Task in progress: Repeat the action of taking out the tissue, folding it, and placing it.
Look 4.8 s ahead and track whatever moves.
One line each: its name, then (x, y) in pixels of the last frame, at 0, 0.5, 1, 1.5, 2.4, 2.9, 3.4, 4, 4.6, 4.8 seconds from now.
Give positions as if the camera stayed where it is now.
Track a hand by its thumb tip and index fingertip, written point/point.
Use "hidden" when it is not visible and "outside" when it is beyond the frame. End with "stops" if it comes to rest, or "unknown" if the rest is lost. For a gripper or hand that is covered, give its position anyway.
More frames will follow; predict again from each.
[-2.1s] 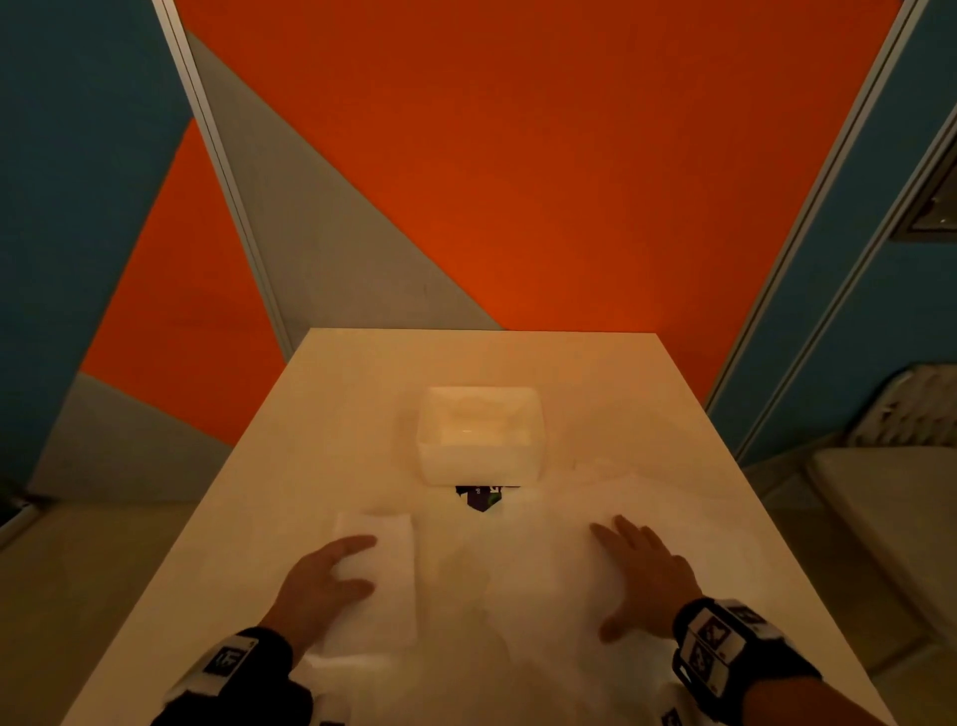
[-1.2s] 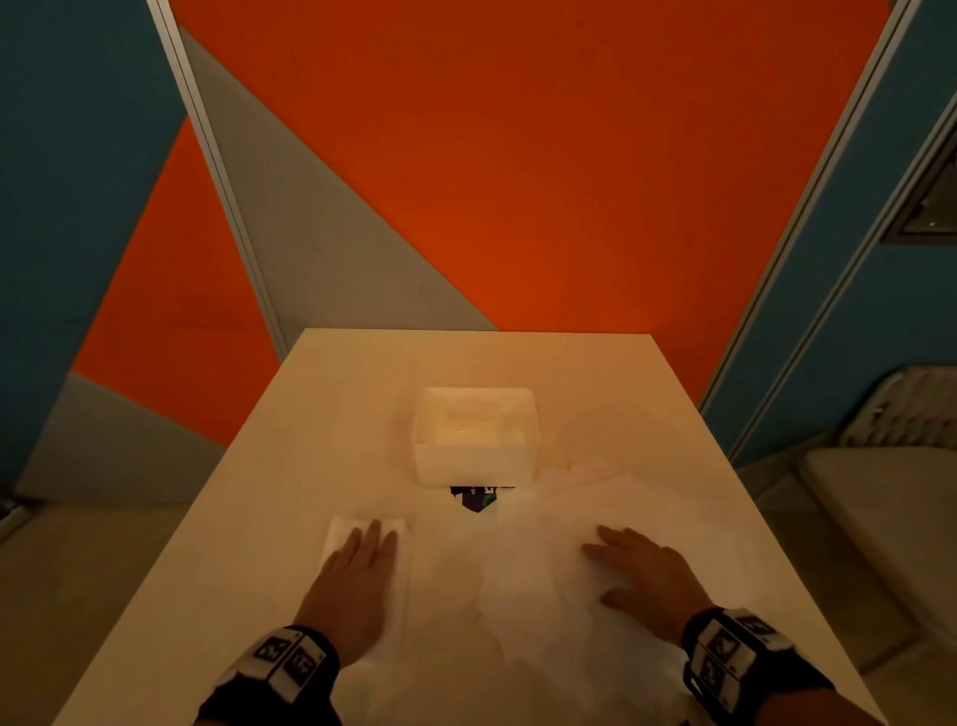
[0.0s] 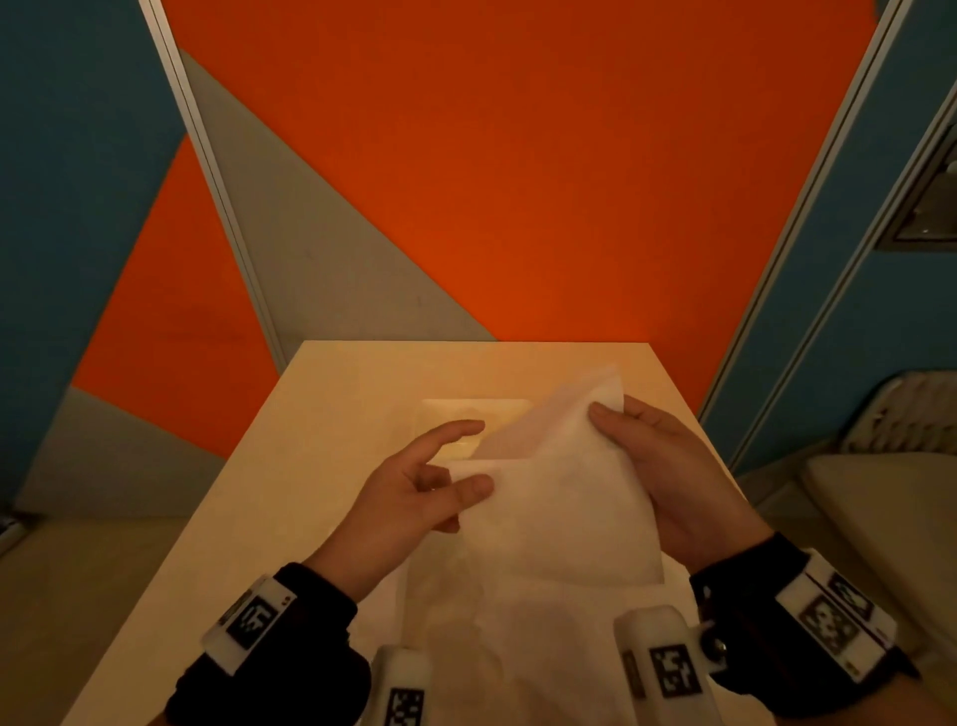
white tissue: (561, 494) (528, 486) (514, 485) (550, 524) (349, 626) (349, 613) (350, 611) (367, 634) stops
white tissue: hidden hidden hidden hidden hidden hidden hidden (581, 585) (517, 540) (515, 515)
left hand: (501, 486)/(493, 426) (507, 461)/(504, 435) (474, 444)/(482, 435) (526, 531)/(557, 460) (338, 636)/(355, 580) (340, 626)/(361, 570) (347, 620)/(366, 560) (386, 619)/(388, 547) (452, 509)/(484, 573) (450, 497)/(472, 480)
right hand: (590, 407)/(561, 399) (581, 412)/(584, 398) (540, 468)/(539, 470) (539, 431)/(541, 438) (559, 626)/(583, 539) (579, 591)/(592, 530) (594, 571)/(617, 558) (596, 575)/(625, 575) (530, 462)/(523, 468) (555, 445)/(540, 432)

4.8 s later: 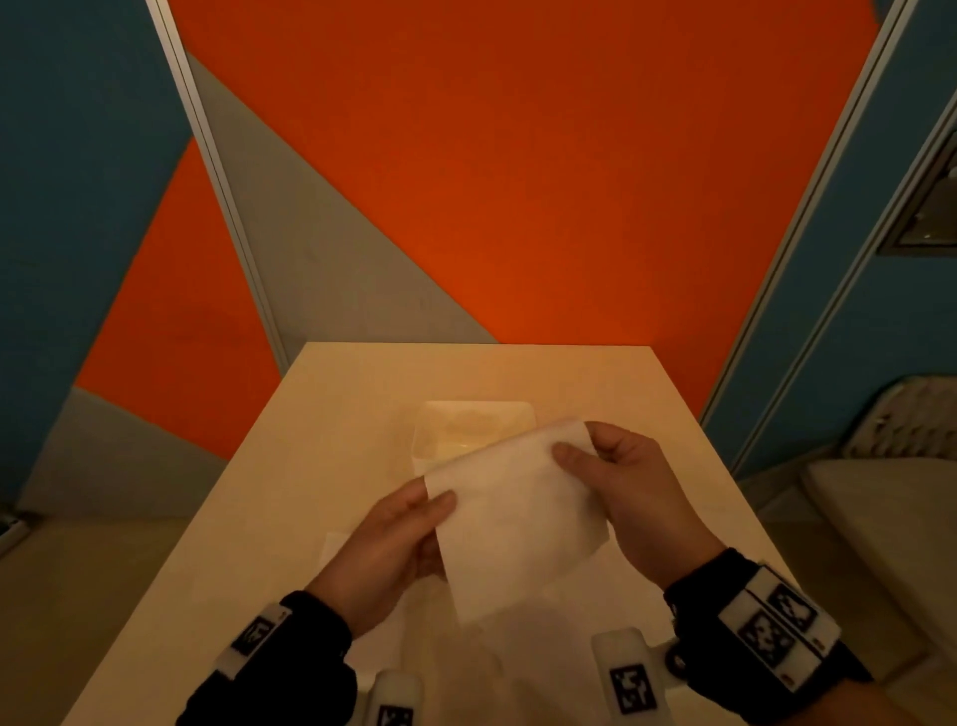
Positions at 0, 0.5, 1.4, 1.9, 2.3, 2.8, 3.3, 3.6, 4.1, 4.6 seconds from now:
white tissue: (516, 516) (518, 513) (542, 516) (425, 544) (356, 615) (357, 617) (358, 600) stops
white tissue: hidden hidden hidden hidden hidden hidden hidden (582, 583) (525, 486) (495, 465)
left hand: (452, 497)/(474, 481) (442, 472)/(473, 473) (509, 554)/(535, 512) (427, 516)/(430, 456) (350, 621)/(355, 565) (356, 621)/(357, 556) (366, 602)/(362, 532) (374, 595)/(399, 541) (480, 514)/(488, 572) (446, 453)/(461, 431)
right hand: (557, 446)/(541, 434) (584, 469)/(565, 460) (559, 433)/(561, 376) (579, 462)/(583, 447) (584, 606)/(610, 530) (581, 613)/(610, 531) (581, 566)/(610, 539) (581, 571)/(597, 558) (538, 459)/(525, 438) (575, 431)/(554, 419)

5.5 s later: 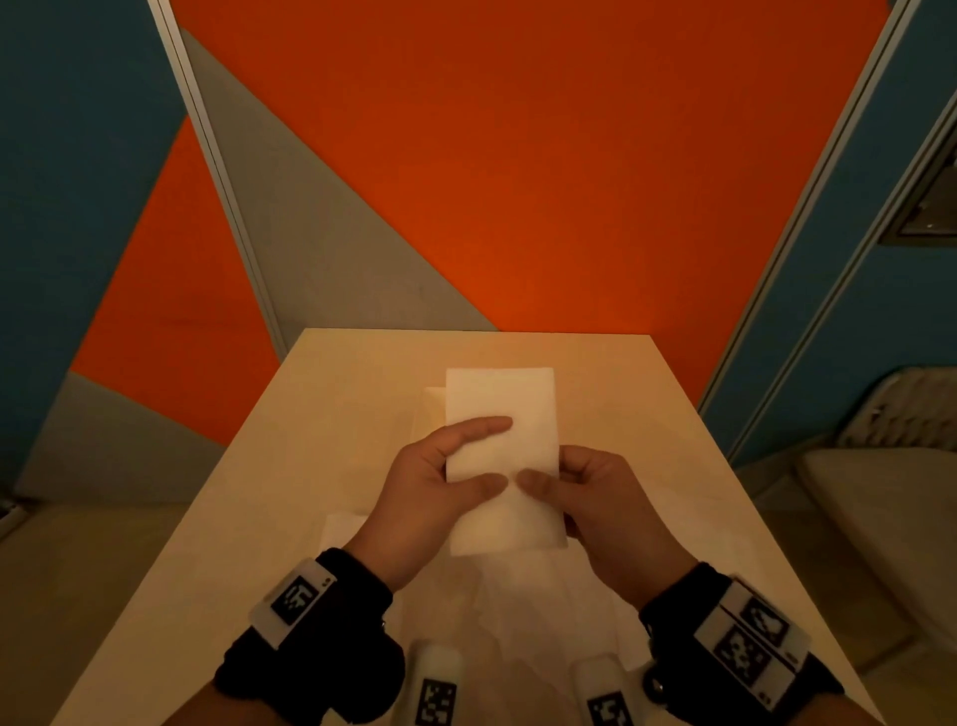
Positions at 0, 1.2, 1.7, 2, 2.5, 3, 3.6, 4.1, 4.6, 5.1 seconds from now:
white tissue: (504, 460) (351, 583) (354, 566) stops
white tissue: hidden hidden hidden (563, 553) (533, 433) (499, 452) (526, 491) (484, 466) (482, 490) (420, 521)
left hand: (504, 479)/(512, 425) (359, 591)/(365, 542) (386, 584)/(386, 520) (394, 578)/(385, 525) (473, 478)/(509, 518) (451, 436)/(462, 409) (520, 474)/(515, 431) (495, 451)/(493, 424) (494, 463)/(493, 434) (426, 502)/(403, 426)
right hand: (521, 472)/(509, 455) (598, 582)/(585, 531) (585, 560)/(572, 530) (598, 511)/(585, 506) (580, 399)/(550, 391) (575, 428)/(540, 411) (497, 472)/(499, 448) (509, 447)/(503, 438) (515, 455)/(499, 469) (575, 477)/(578, 471)

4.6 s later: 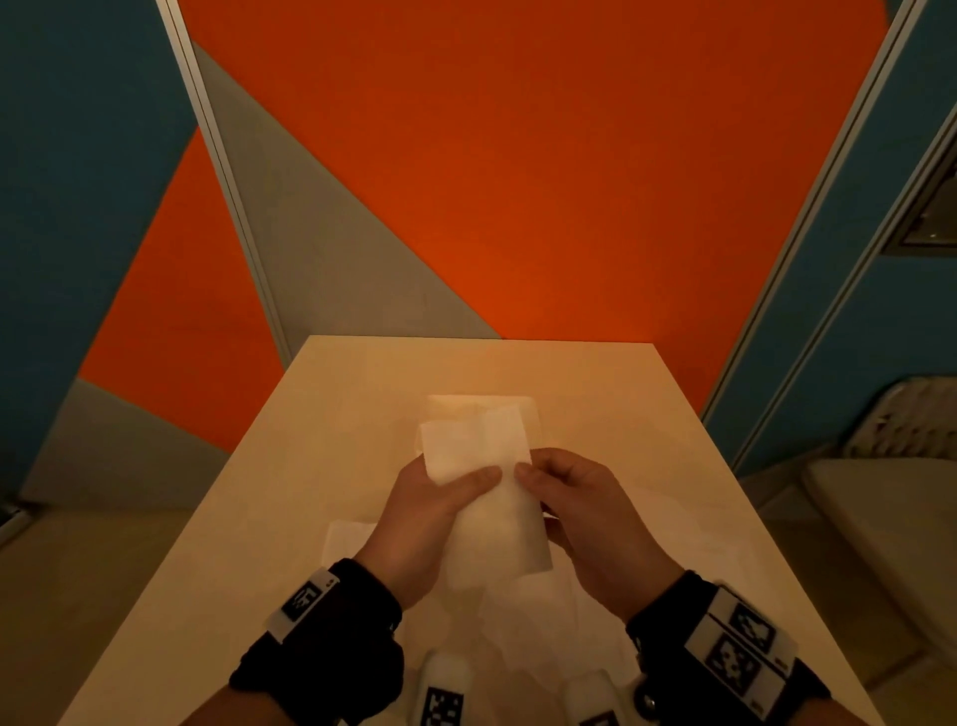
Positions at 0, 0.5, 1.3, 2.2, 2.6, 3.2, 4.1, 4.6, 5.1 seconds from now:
white tissue: (486, 498) (424, 529) (360, 594) (370, 593) stops
white tissue: hidden hidden hidden (644, 580) (598, 556) (587, 512) (533, 460) (532, 446) (539, 496)
left hand: (498, 471)/(497, 442) (430, 510)/(407, 434) (356, 593)/(359, 542) (381, 577)/(396, 525) (414, 585)/(390, 538) (470, 536)/(453, 546) (496, 449)/(500, 417) (469, 429)/(482, 391) (483, 472)/(501, 461)
right hand: (519, 464)/(503, 477) (579, 486)/(581, 480) (637, 595)/(635, 517) (646, 546)/(660, 532) (592, 513)/(600, 502) (579, 463)/(568, 476) (595, 410)/(578, 392) (598, 443)/(582, 406) (598, 441)/(603, 413)

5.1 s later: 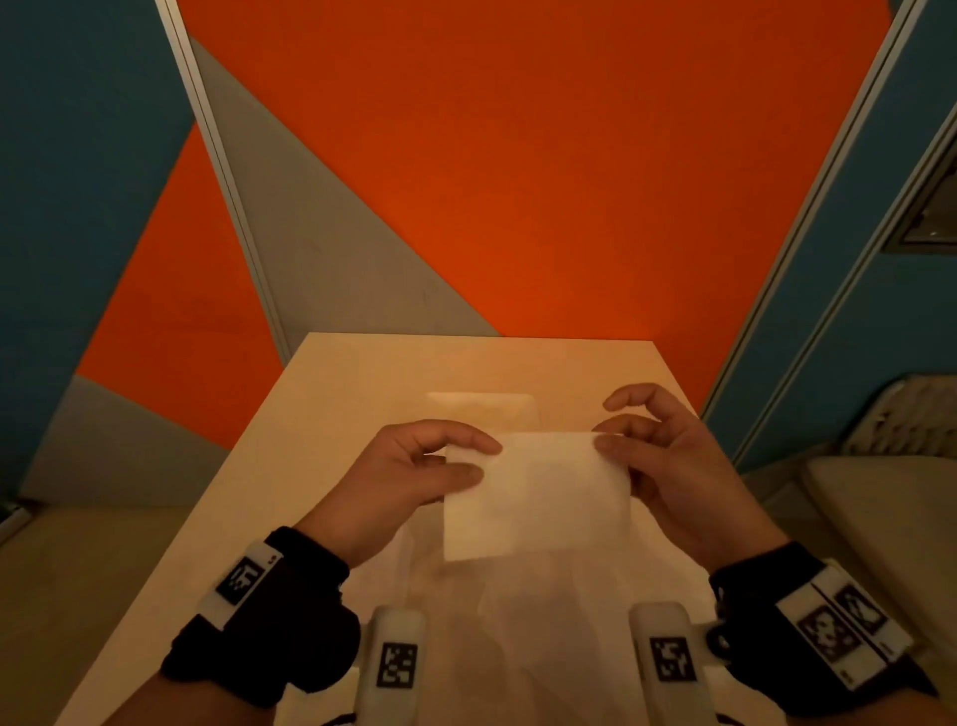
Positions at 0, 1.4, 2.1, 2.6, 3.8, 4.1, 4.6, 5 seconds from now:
white tissue: (537, 494) (364, 585) (382, 588) stops
white tissue: hidden hidden hidden (568, 576) (535, 472) (526, 468) (553, 496) (468, 463)
left hand: (481, 470)/(499, 459) (358, 597)/(361, 547) (364, 593)/(397, 531) (366, 586)/(394, 528) (510, 446)/(519, 441) (487, 431)/(497, 421) (547, 498)/(567, 452) (464, 471)/(461, 407)
right hand: (597, 438)/(602, 411) (605, 585)/(606, 532) (588, 621)/(592, 545) (615, 532)/(608, 528) (529, 454)/(592, 339) (553, 455)/(552, 454) (552, 416)/(556, 420) (584, 442)/(583, 440)

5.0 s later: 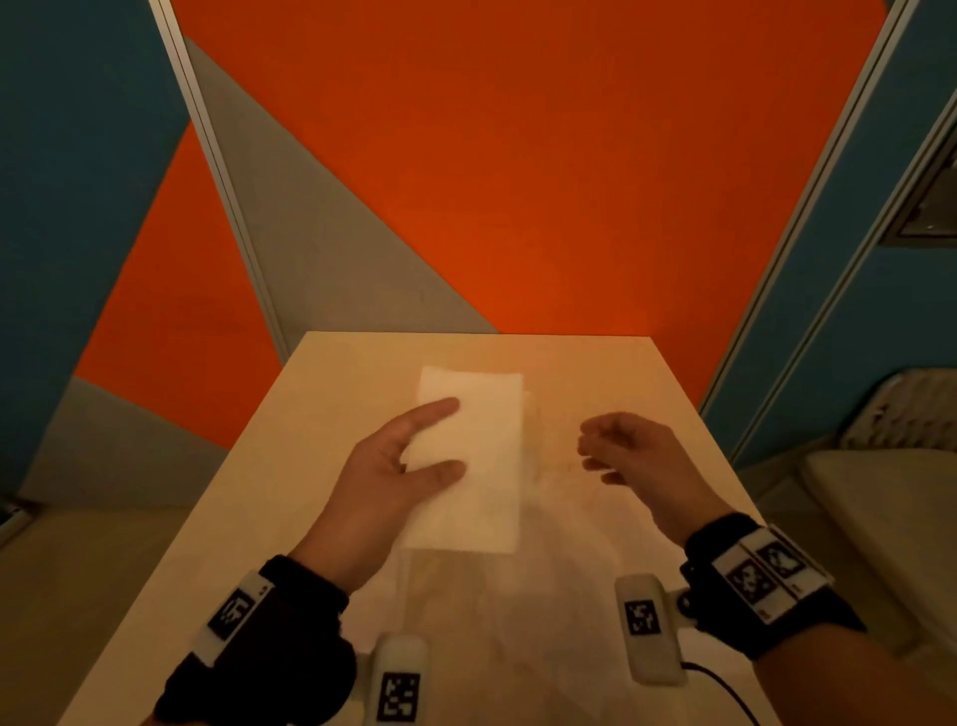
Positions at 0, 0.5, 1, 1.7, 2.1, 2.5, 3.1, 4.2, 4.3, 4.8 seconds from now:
white tissue: (467, 460) (362, 589) (362, 586) (383, 582) (383, 582) (383, 582) (383, 582) (383, 582) (383, 582) hidden
white tissue: hidden hidden hidden (622, 556) (607, 505) (542, 485) (527, 465) (530, 508) (515, 495) (363, 588)
left hand: (462, 467)/(459, 403) (356, 604)/(359, 556) (364, 593)/(364, 534) (361, 614)/(385, 534) (374, 586)/(401, 527) (473, 463)/(506, 500) (466, 437)/(492, 423) (526, 511)/(556, 477) (506, 495)/(532, 455) (369, 583)/(367, 532)
right hand: (582, 438)/(581, 435) (591, 622)/(598, 531) (604, 577)/(615, 497) (616, 527)/(621, 491) (595, 466)/(621, 487) (564, 402)/(549, 409) (585, 443)/(571, 432) (536, 435)/(521, 379) (539, 421)/(536, 382) (590, 581)/(631, 534)

